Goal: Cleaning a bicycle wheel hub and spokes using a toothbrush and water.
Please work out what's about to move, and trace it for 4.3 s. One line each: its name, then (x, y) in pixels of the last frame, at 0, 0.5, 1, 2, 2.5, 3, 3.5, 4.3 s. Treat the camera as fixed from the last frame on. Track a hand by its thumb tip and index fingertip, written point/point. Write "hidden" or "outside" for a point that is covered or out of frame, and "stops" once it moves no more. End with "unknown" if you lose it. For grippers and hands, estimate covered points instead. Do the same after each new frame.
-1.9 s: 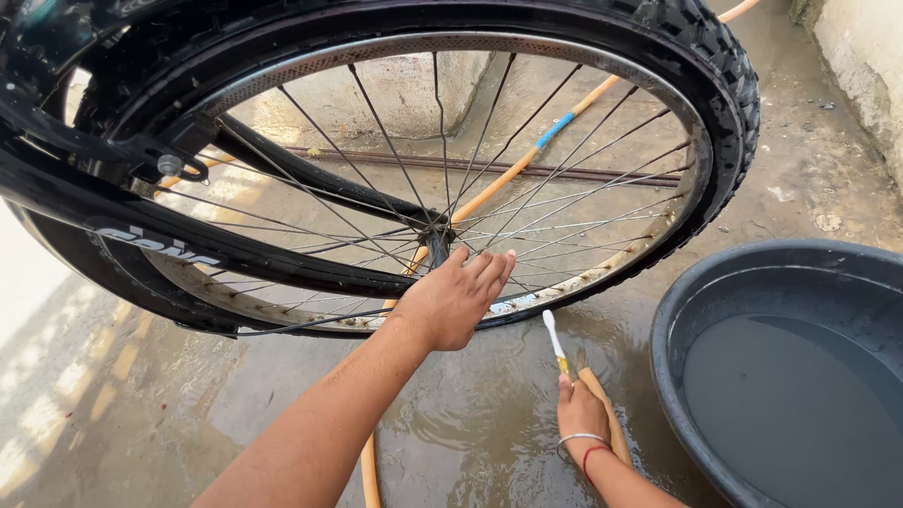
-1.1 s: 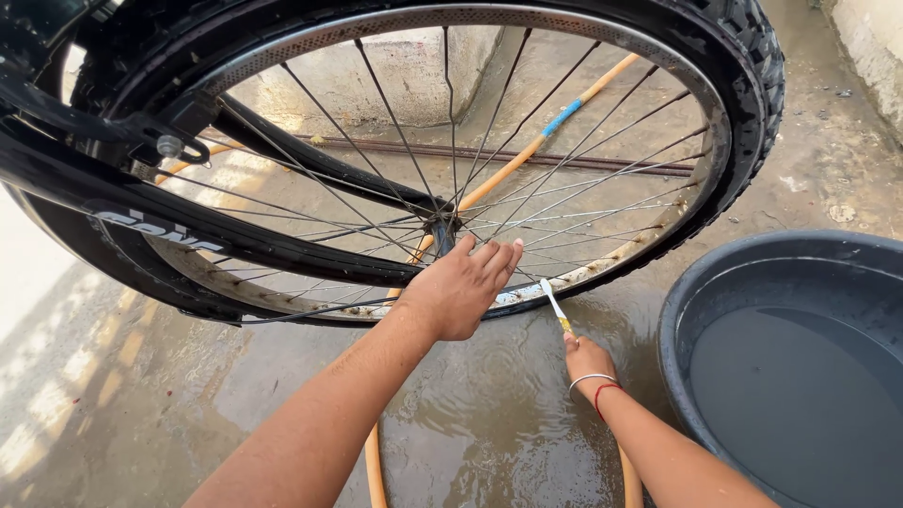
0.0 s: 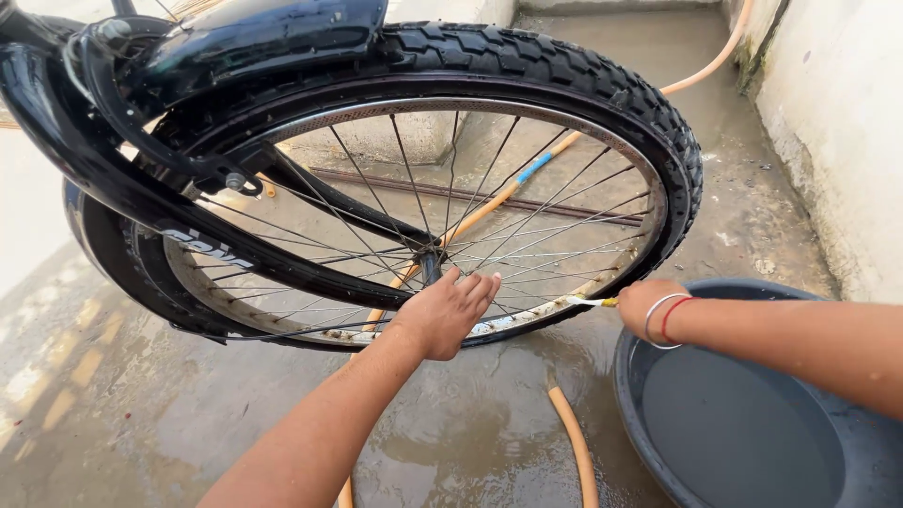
white and yellow toothbrush: (602, 302) (595, 309) (564, 324) (390, 364) (380, 369) (373, 315) (375, 306) (383, 312)
left hand: (454, 328)/(493, 275) (459, 331)/(492, 273) (523, 358)/(512, 294) (379, 386)/(383, 381) (377, 365)/(365, 363) (393, 316)/(369, 285) (391, 310)/(378, 287) (391, 313)/(375, 295)
right hand: (626, 309)/(630, 310) (605, 314)/(625, 326) (574, 340)/(578, 361) (433, 296)/(422, 272) (495, 319)/(478, 296) (476, 294)/(480, 246) (451, 278)/(492, 252) (458, 270)/(493, 256)

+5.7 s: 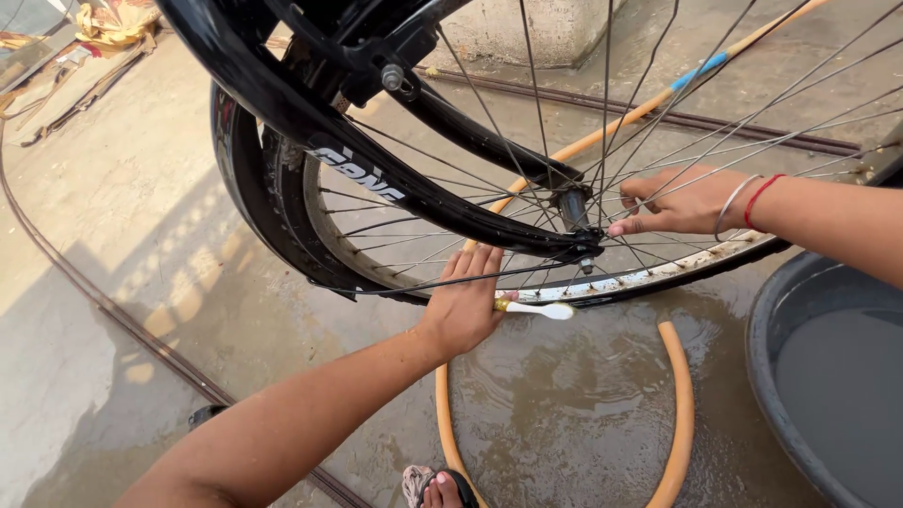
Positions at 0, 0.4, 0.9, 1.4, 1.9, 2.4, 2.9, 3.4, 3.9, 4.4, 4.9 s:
white and yellow toothbrush: (514, 306) (484, 335) (463, 303) (458, 308) (470, 315) (473, 323) (461, 328) (468, 335) (486, 348) (465, 322) (466, 321)
left hand: (512, 302)/(499, 243) (473, 360)/(462, 349) (444, 317)/(444, 314) (451, 320)/(445, 323) (465, 331)/(465, 340) (466, 341)/(462, 344) (460, 348)/(461, 352) (467, 354)/(464, 359) (475, 361)/(476, 365) (464, 343)/(466, 346) (460, 338)/(465, 344)
right hand: (611, 234)/(641, 216) (612, 233)/(635, 208) (622, 235)/(643, 190) (645, 283)/(641, 221) (650, 271)/(649, 212) (674, 273)/(666, 215) (669, 280)/(651, 222) (656, 278)/(647, 222) stops

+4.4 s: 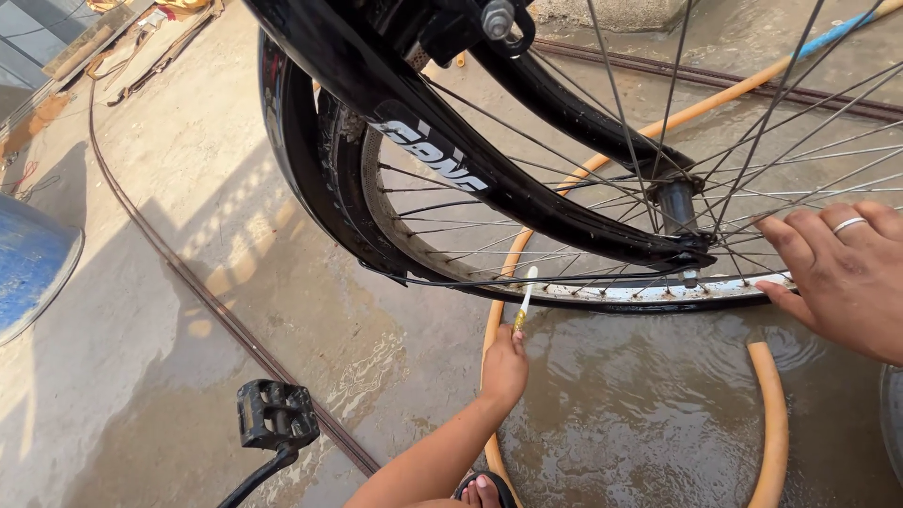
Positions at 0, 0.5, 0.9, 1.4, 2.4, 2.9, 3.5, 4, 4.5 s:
left hand: (521, 335)/(521, 338) (516, 330)/(520, 337) (510, 325)/(506, 331) (515, 333)/(512, 338) (509, 336)/(507, 340) (512, 333)/(511, 337) (503, 326)/(502, 330) (507, 323)/(507, 327) (509, 325)/(510, 330)
right hand: (767, 283)/(767, 216) (765, 282)/(765, 217) (766, 285)/(763, 218) (780, 276)/(781, 215) (760, 279)/(767, 209) (768, 284)/(764, 194) stops

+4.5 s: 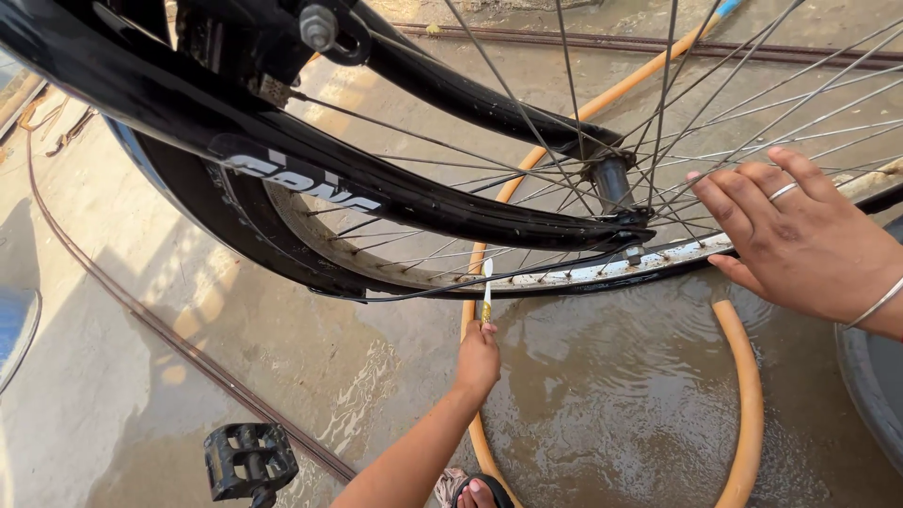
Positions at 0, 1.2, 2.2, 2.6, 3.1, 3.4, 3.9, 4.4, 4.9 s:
white and yellow toothbrush: (487, 306) (489, 330) (468, 309) (469, 334) (491, 338) (488, 316) (495, 316) stops
left hand: (486, 324)/(489, 328) (489, 352)/(487, 356) (468, 331)/(469, 336) (468, 362)/(468, 367) (481, 361)/(479, 365) (483, 334)/(477, 339) (492, 338)/(483, 342) (497, 346)/(493, 352) (495, 335)/(489, 341)

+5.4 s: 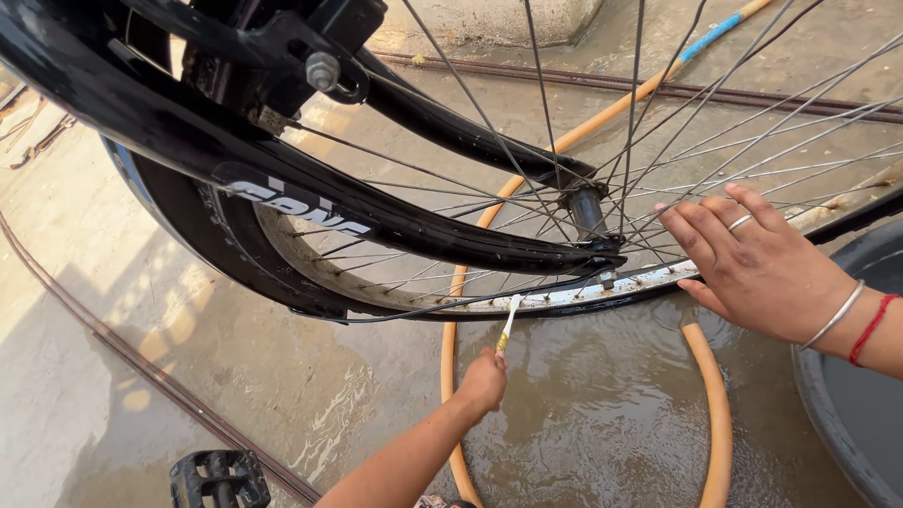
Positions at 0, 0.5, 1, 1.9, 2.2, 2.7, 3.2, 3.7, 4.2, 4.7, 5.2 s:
white and yellow toothbrush: (504, 337) (501, 343) (496, 335) (491, 335) (492, 330) (486, 327) (488, 318) (489, 320) (502, 328) (506, 331) (506, 341)

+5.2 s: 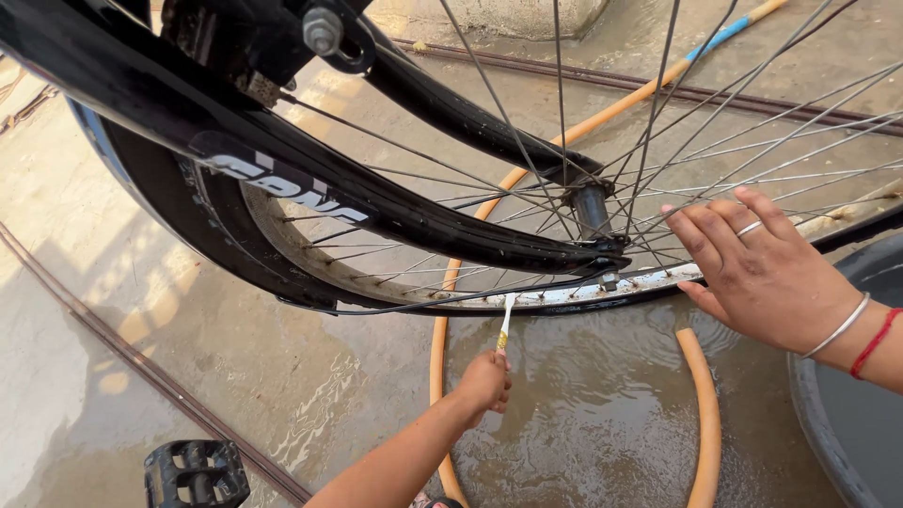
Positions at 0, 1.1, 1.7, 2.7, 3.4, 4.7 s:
white and yellow toothbrush: (502, 337) (513, 315) (543, 321) (576, 313) (585, 310) (595, 298)
left hand: (496, 345)/(501, 362) (511, 326)/(509, 344) (545, 335)/(552, 351) (581, 330)/(586, 330) (565, 324)/(570, 324) (551, 292)/(550, 263)
right hand: (684, 285)/(670, 202) (689, 272)/(670, 192) (720, 312)/(676, 218) (579, 335)/(570, 342) (599, 327)/(589, 333) (606, 314)/(597, 321)

